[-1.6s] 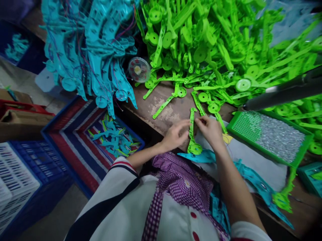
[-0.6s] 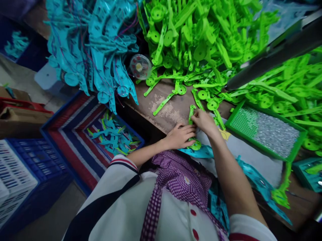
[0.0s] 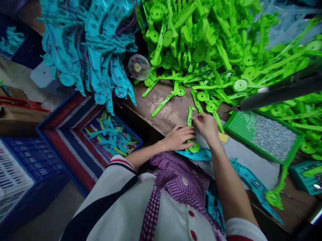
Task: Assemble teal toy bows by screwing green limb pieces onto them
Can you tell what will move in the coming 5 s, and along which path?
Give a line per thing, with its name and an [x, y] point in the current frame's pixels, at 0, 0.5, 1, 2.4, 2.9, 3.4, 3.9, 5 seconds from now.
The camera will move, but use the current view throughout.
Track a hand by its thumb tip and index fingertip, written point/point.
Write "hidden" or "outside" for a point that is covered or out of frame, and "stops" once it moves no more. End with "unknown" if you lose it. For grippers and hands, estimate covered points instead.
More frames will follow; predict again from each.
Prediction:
left hand: [195, 144]/[196, 138] [195, 144]/[196, 139] [195, 144]/[196, 139] [189, 119]/[192, 120] [188, 120]/[192, 121] [187, 122]/[191, 121] [188, 122]/[191, 122] [188, 126]/[192, 121]
right hand: [193, 117]/[194, 119] [191, 118]/[193, 121] [192, 119]/[192, 122] [191, 127]/[190, 125] [196, 135]/[192, 133] [189, 135]/[192, 138] [187, 134]/[194, 137] [190, 135]/[190, 136]

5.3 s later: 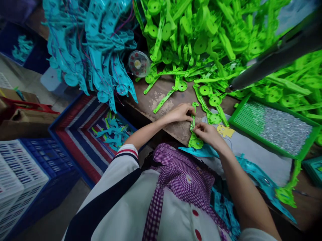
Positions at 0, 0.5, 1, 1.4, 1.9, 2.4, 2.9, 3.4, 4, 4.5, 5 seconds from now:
left hand: [191, 120]/[194, 116] [190, 116]/[195, 115] [190, 116]/[196, 115] [190, 116]/[195, 116] [190, 116]/[195, 117] [190, 116]/[195, 116] [190, 116]/[195, 116] [192, 119]/[197, 116] [195, 132]/[197, 130] [195, 133]/[197, 130] [190, 133]/[193, 139]
right hand: [194, 130]/[194, 131] [193, 129]/[195, 130] [193, 129]/[195, 131] [192, 123]/[195, 120] [193, 121]/[195, 119] [197, 128]/[198, 123] [198, 131]/[197, 133] [194, 138]/[192, 136] [199, 141]/[197, 139] [201, 146]/[196, 140] [204, 149]/[198, 141]

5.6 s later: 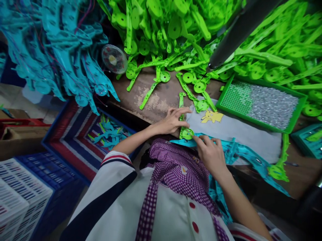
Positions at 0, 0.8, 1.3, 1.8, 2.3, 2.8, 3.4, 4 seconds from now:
left hand: [180, 124]/[188, 128] [178, 130]/[190, 136] [178, 131]/[190, 135] [179, 129]/[197, 137] [181, 130]/[195, 138] [180, 129]/[195, 137] [182, 131]/[195, 137] [169, 102]/[172, 95]
right hand: [198, 143]/[193, 137] [206, 139]/[206, 139] [205, 140]/[201, 139] [205, 139]/[201, 138] [220, 138]/[218, 141] [215, 138]/[216, 143] [217, 147]/[217, 141] [206, 143]/[205, 140]

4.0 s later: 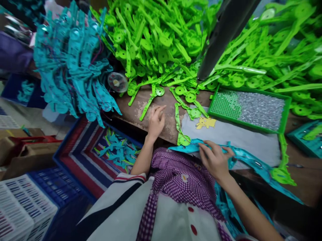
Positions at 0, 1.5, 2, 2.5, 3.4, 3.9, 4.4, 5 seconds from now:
clear plastic blade insert: hidden hidden hidden [234, 136] [168, 122] [172, 122] [174, 123] [173, 126]
left hand: [164, 113]/[166, 106] [179, 100]/[184, 92] [180, 99]/[184, 92] [182, 118]/[184, 106] [174, 124]/[172, 111] [177, 125]/[174, 114] [179, 125]/[176, 115] [176, 119]/[177, 116]
right hand: [202, 148]/[200, 145] [219, 5]/outside unknown

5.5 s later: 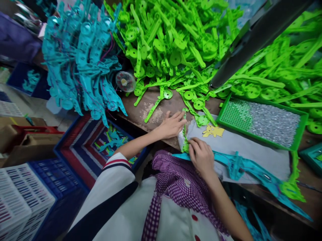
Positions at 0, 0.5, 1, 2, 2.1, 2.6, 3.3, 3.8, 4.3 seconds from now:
green limb cover piece: [158, 102] [158, 102] [161, 105] [181, 148] [181, 149] [178, 145] [180, 139] [181, 137] [181, 136]
clear plastic blade insert: [181, 134] [180, 139] [175, 132] [175, 132] [175, 132] [175, 132] [175, 137] stops
left hand: [183, 126]/[184, 125] [190, 134]/[188, 135] [153, 115]/[153, 113] [179, 112]/[179, 106] [176, 113]/[175, 104] [173, 119]/[171, 109] [177, 124]/[179, 117] stops
right hand: [189, 145]/[187, 141] [190, 146]/[187, 142] [188, 149]/[183, 144] [188, 172]/[187, 155] [186, 173]/[187, 154] [183, 167]/[184, 148] [184, 156]/[186, 141] [185, 154]/[186, 142] [188, 153]/[185, 142]

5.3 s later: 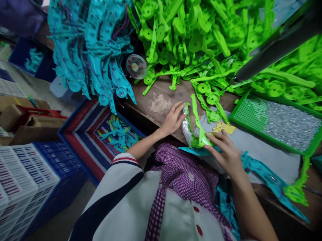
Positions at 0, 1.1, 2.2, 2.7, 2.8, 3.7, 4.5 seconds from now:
green limb cover piece: [199, 125] [191, 131] [191, 122] [192, 130] [192, 130] [197, 129] [193, 130]
clear plastic blade insert: [186, 129] [186, 131] hidden [187, 130] [188, 129] [191, 124] [188, 127]
grey electric screwdriver: [277, 48] [277, 48] [277, 48] [277, 48] [277, 48] outside outside
left hand: [185, 115]/[187, 104] [187, 116]/[189, 109] [189, 116]/[192, 108] [191, 116]/[191, 108] [191, 116]/[191, 108] [171, 154]/[168, 145] [191, 130]/[193, 119]
right hand: [205, 147]/[203, 135] [198, 150]/[192, 142] [179, 127]/[177, 114] [218, 141]/[214, 133] [203, 153]/[199, 145] [270, 33]/[271, 30] outside/[301, 67]

